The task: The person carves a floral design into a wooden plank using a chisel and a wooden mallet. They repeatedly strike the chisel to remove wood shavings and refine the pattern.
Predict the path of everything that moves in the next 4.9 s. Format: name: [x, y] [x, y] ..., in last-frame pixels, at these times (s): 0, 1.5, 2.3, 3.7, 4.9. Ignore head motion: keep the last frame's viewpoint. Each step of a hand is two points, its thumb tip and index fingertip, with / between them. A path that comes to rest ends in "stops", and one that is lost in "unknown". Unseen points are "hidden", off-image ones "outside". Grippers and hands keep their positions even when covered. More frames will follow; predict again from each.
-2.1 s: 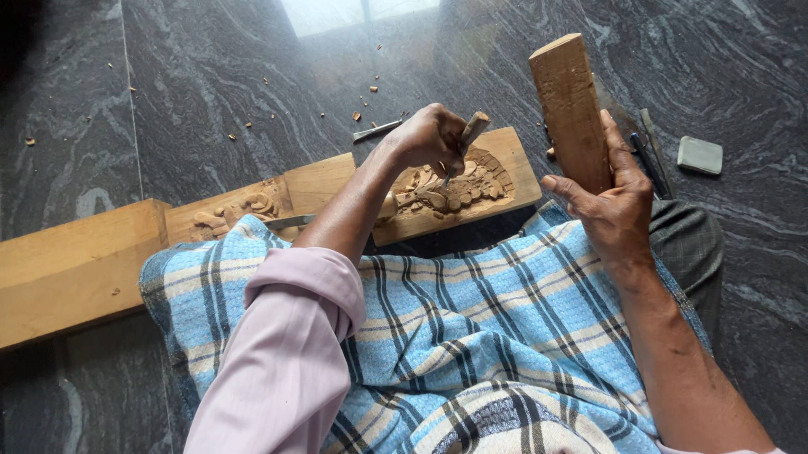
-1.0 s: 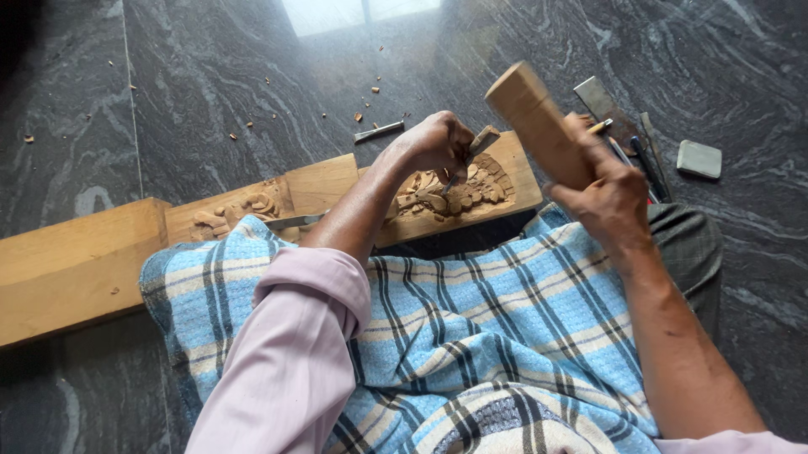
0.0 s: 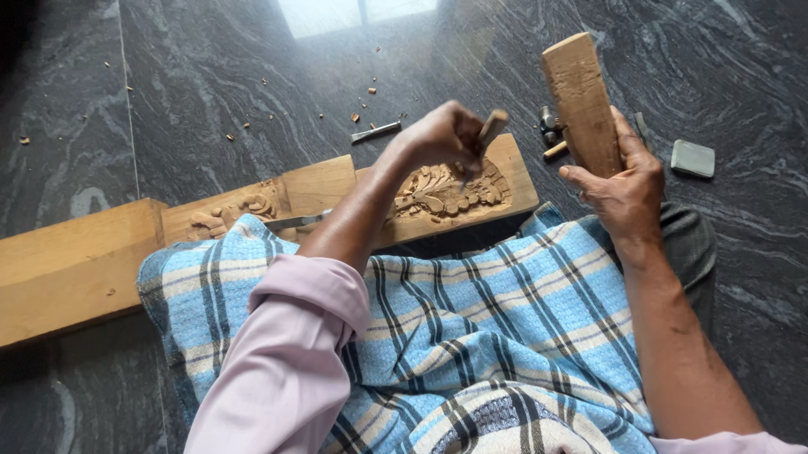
wooden block mallet: [585, 110] [547, 137] [539, 150] [564, 123] [538, 135]
small carving chisel: [482, 143] [478, 158] [480, 162] [475, 148] [475, 159]
left hand: [478, 159]/[483, 153] [466, 182]/[471, 170] [465, 182]/[472, 171] [467, 169]/[474, 159] [465, 180]/[469, 168]
right hand: [560, 168]/[604, 104] [552, 200]/[583, 129] [538, 208]/[568, 134] [547, 189]/[585, 121] [539, 199]/[570, 125]

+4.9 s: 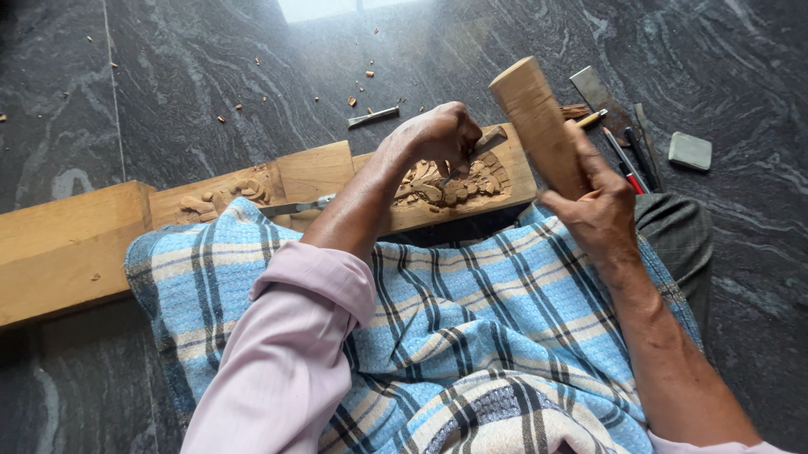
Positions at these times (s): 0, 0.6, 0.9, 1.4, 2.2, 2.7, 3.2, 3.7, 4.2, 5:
wooden block mallet: [540, 130] [589, 125] [592, 121] [551, 144] [560, 134] [561, 144] [568, 138] [543, 146] [542, 143] [569, 122]
small carving chisel: [473, 153] [487, 150] [487, 151] [490, 156] [486, 156] [480, 146] [485, 146] stops
left hand: [464, 174]/[467, 162] [473, 177]/[480, 162] [472, 178]/[479, 161] [470, 180]/[481, 166] [462, 182]/[475, 171] [481, 164]/[476, 161] stops
right hand: [539, 195]/[573, 121] [564, 192]/[622, 125] [566, 191]/[621, 124] [548, 206]/[589, 134] [544, 204]/[595, 137] [543, 206]/[593, 138] [545, 201]/[601, 135] [540, 209]/[578, 139] [542, 202]/[577, 131] [555, 190]/[602, 122]

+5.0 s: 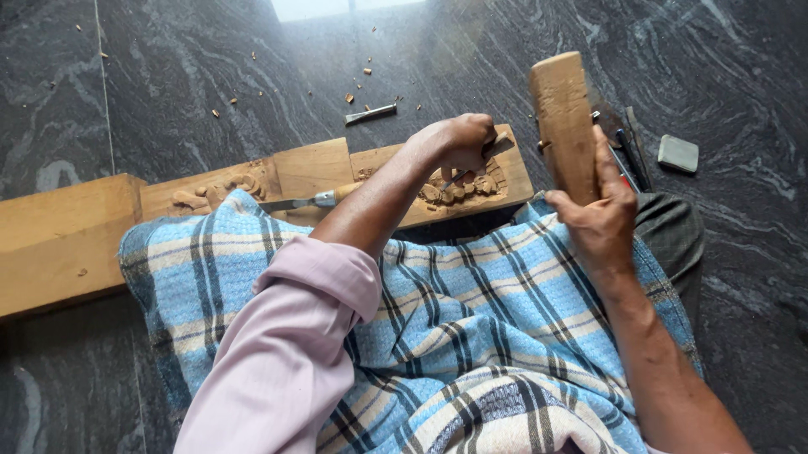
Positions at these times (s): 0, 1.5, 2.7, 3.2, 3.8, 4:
wooden block mallet: [566, 130] [617, 137] [584, 149] [582, 151] [548, 157] [604, 142]
small carving chisel: [485, 154] [498, 159] [501, 164] [503, 165] [499, 165] [510, 159]
left hand: [478, 172]/[477, 171] [485, 169]/[490, 170] [484, 177]/[490, 179] [481, 178]/[488, 179] [484, 175]/[485, 179] [493, 169]/[494, 174]
right hand: [552, 195]/[597, 131] [581, 205]/[637, 142] [557, 209]/[603, 149] [550, 210]/[611, 149] [536, 216]/[585, 149] [563, 201]/[619, 144]

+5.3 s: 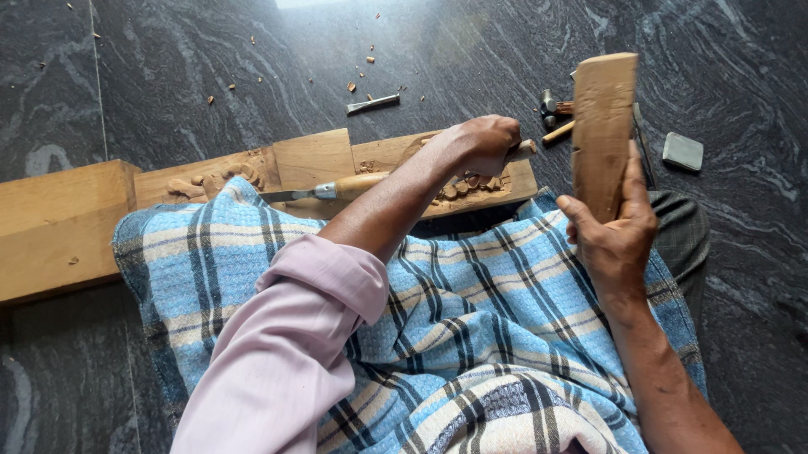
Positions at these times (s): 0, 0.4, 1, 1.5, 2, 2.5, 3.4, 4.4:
wooden block mallet: [602, 136] [558, 148] [586, 131] [577, 135] [565, 140] [557, 151] [606, 139] [581, 158]
left hand: [483, 174]/[505, 159] [482, 173]/[500, 164] [481, 175]/[497, 166] [483, 173]/[499, 166] [485, 173]/[499, 167] [490, 169]/[494, 170] [494, 176]/[501, 175] [485, 179]/[489, 180]
right hand: [564, 198]/[631, 142] [537, 205]/[590, 134] [560, 193]/[615, 133] [555, 201]/[603, 134] [551, 205]/[592, 136] [541, 211]/[592, 142] [571, 202]/[638, 145] [551, 219]/[612, 160]

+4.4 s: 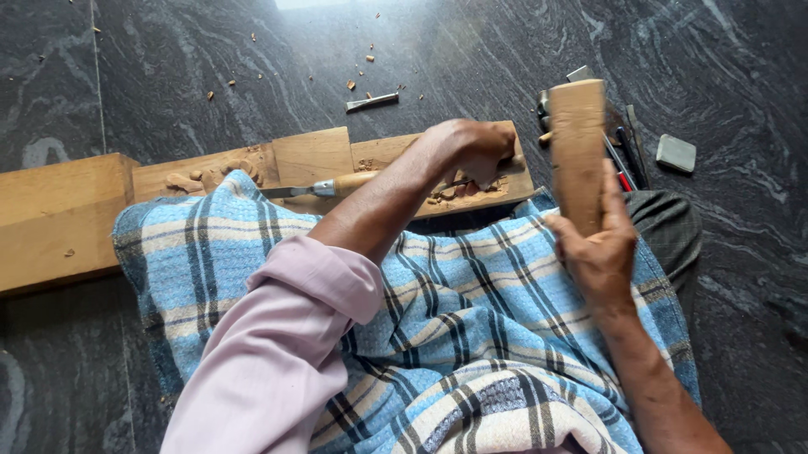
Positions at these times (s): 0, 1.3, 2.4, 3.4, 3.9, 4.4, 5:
wooden block mallet: [578, 158] [591, 173] [581, 175] [580, 158] [574, 166] [578, 165] [571, 169]
left hand: [484, 178]/[488, 180] [483, 183]/[491, 185] [493, 168]/[496, 172] [492, 168]/[492, 173] [501, 168]/[499, 175] stops
right hand: [548, 218]/[609, 159] [551, 235]/[623, 179] [545, 233]/[602, 177] [547, 224]/[611, 165] [542, 223]/[595, 165] [548, 227]/[603, 167] [544, 234]/[603, 172]

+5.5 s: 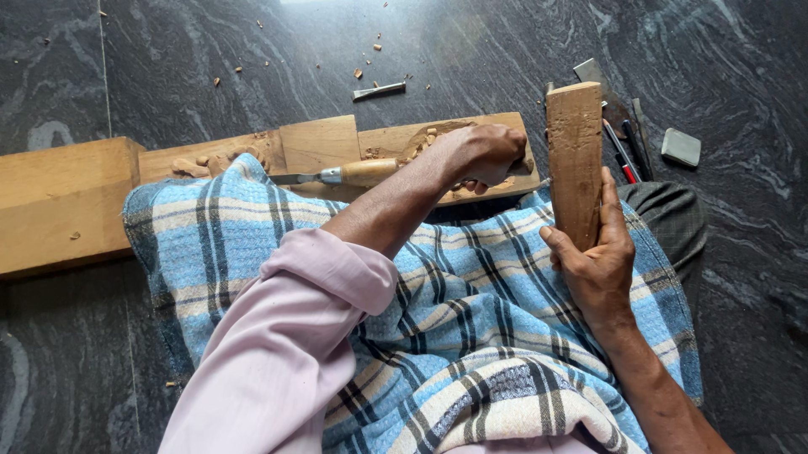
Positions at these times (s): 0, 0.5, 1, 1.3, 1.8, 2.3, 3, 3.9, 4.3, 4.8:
wooden block mallet: [574, 164] [577, 164] [581, 163] [581, 164] [571, 165] [562, 173] [588, 165] [557, 169] [584, 162] [577, 162]

